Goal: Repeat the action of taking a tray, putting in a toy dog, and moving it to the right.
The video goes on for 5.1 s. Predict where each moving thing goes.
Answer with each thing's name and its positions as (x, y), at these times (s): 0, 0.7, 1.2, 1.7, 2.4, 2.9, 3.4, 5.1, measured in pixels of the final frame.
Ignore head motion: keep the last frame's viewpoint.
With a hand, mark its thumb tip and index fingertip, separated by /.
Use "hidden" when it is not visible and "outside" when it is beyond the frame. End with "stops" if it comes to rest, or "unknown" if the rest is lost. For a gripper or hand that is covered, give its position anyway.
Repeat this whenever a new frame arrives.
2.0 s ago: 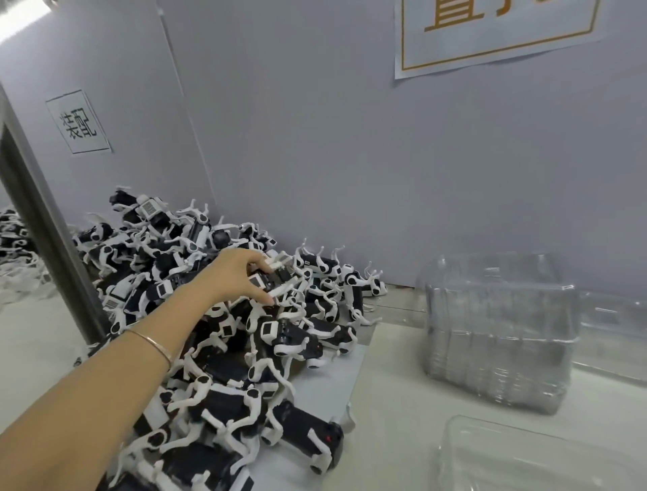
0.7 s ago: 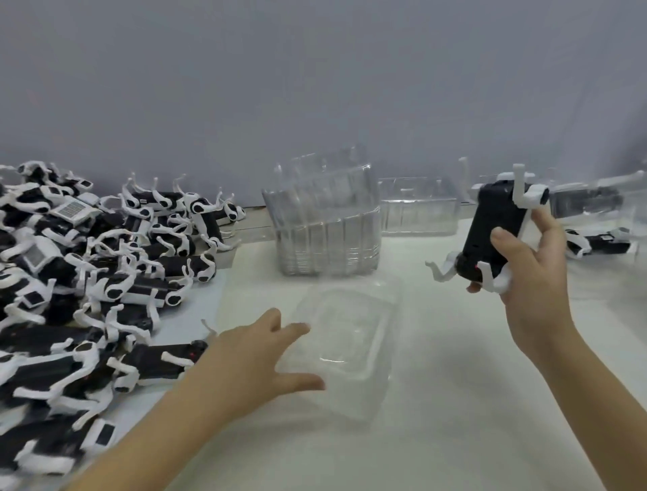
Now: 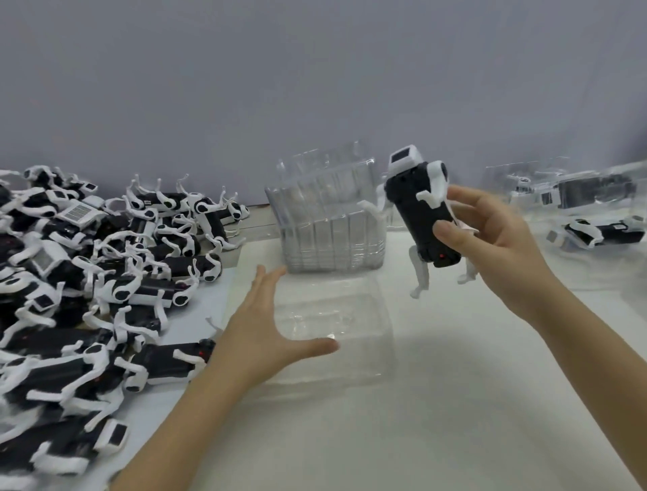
black and white toy robot dog: (425, 213) (370, 308) (366, 316) (376, 313) (390, 279) (464, 245) (455, 244) (540, 320)
clear plastic tray: (329, 334) (375, 342) (372, 338) (379, 336) (388, 283) (497, 273) (471, 253) (541, 310)
left hand: (341, 352)/(289, 259) (346, 365)/(309, 280) (343, 354)/(308, 280) (350, 303)/(349, 292) (380, 280)/(335, 224) (474, 300)/(461, 231) (421, 280)/(420, 221) unknown
right hand: (439, 223)/(438, 187) (371, 299)/(345, 293) (367, 321)/(347, 305) (401, 284)/(413, 260) (425, 280)/(453, 230) unknown

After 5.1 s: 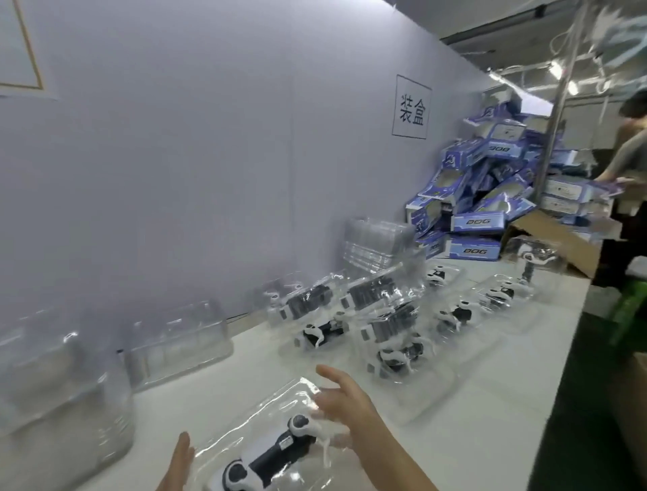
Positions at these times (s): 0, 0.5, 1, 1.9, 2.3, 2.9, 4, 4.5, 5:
black and white toy robot dog: (271, 458) hidden hidden (393, 251) (393, 251) hidden hidden hidden hidden
clear plastic tray: (268, 447) hidden hidden (396, 255) (396, 255) hidden hidden hidden hidden
clear plastic tray: hidden hidden hidden hidden hidden hidden outside (17, 458) (34, 461)
stack of toy dogs in clear trays: (389, 324) (389, 324) (389, 324) (421, 306) (421, 307) hidden hidden hidden hidden

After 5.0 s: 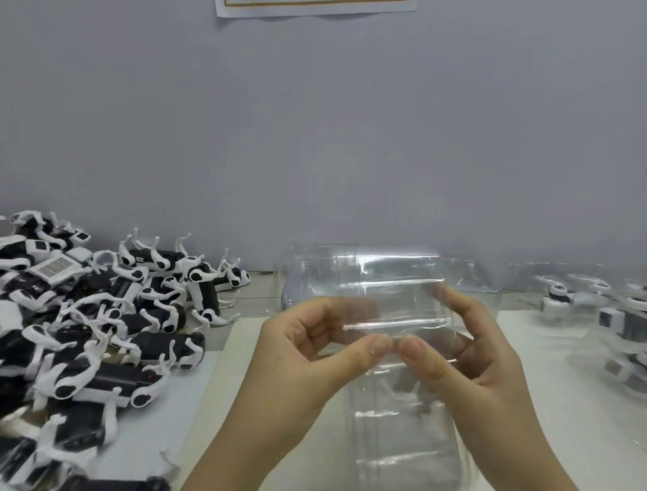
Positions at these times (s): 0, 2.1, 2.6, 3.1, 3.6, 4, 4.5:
clear plastic tray: (406, 375) (418, 487) (425, 479) stops
small bunch of nested clear trays: (398, 368) hidden (347, 243) (348, 261) (356, 265) (349, 265) (347, 263)
right hand: (403, 363)/(419, 283) outside (398, 335)/(482, 207) (395, 242)/(395, 226) (407, 239)/(404, 230) (401, 244)/(396, 228) (391, 243)/(410, 219)

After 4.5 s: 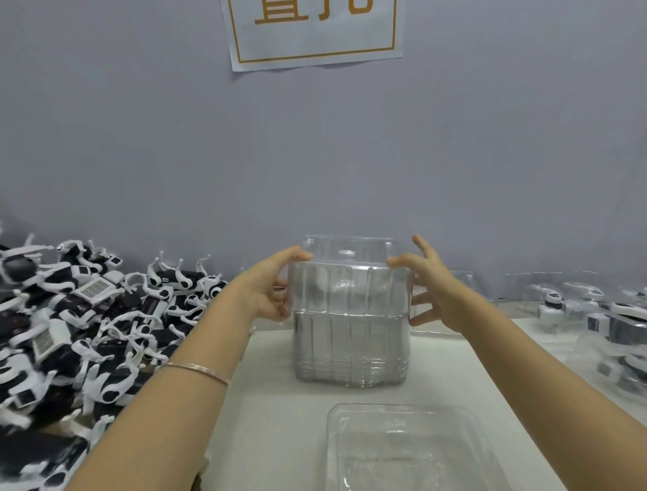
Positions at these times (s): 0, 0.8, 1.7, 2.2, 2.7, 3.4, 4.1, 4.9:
small bunch of nested clear trays: (351, 278) (348, 284) (352, 280) (355, 296) (370, 298) (374, 314) (368, 309) (362, 300)
left hand: (317, 262)/(304, 279) (303, 265)/(315, 276) (318, 249)/(324, 276) (312, 265)/(314, 305) (322, 267)/(322, 301) (326, 274)/(322, 310) (327, 281)/(325, 295) (150, 315)/(158, 293)
right hand: (388, 260)/(406, 237) (395, 266)/(398, 257) (393, 259)/(386, 257) (401, 271)/(396, 277) (415, 277)/(409, 289) (424, 297)/(417, 310) (418, 287)/(418, 319) unknown

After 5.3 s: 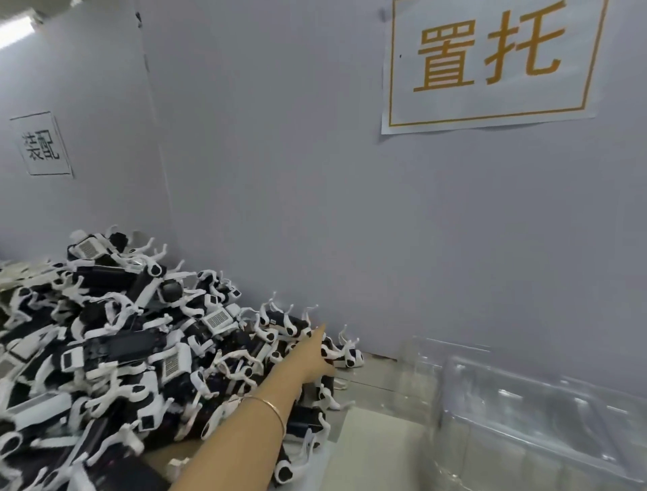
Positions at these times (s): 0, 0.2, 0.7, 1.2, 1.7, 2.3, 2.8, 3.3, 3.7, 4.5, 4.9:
black and white toy robot dog: (315, 342) (328, 332) (596, 482) outside outside outside outside outside outside outside outside
left hand: (336, 370)/(326, 323) (347, 348)/(328, 320) (545, 433)/(552, 452) outside/(522, 481) outside outside/(588, 461) outside outside/(494, 423) outside/(528, 439) outside outside

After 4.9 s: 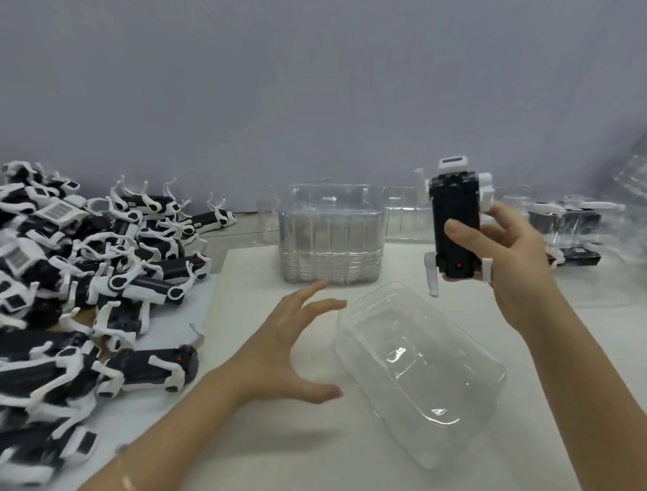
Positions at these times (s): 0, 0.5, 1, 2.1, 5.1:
black and white toy robot dog: (457, 223) (434, 254) (350, 277) (352, 321) (386, 298)
clear plastic tray: (418, 370) (358, 342) (354, 338) (350, 341) (392, 299)
left hand: (341, 394)/(352, 304) (361, 368)/(324, 323) (332, 375)/(296, 284) (318, 312)/(289, 280) (371, 299)/(332, 244)
right hand: (452, 226)/(456, 204) (428, 267)/(443, 227) (350, 282)/(341, 261) (387, 279)/(404, 251) (417, 301)/(435, 251)

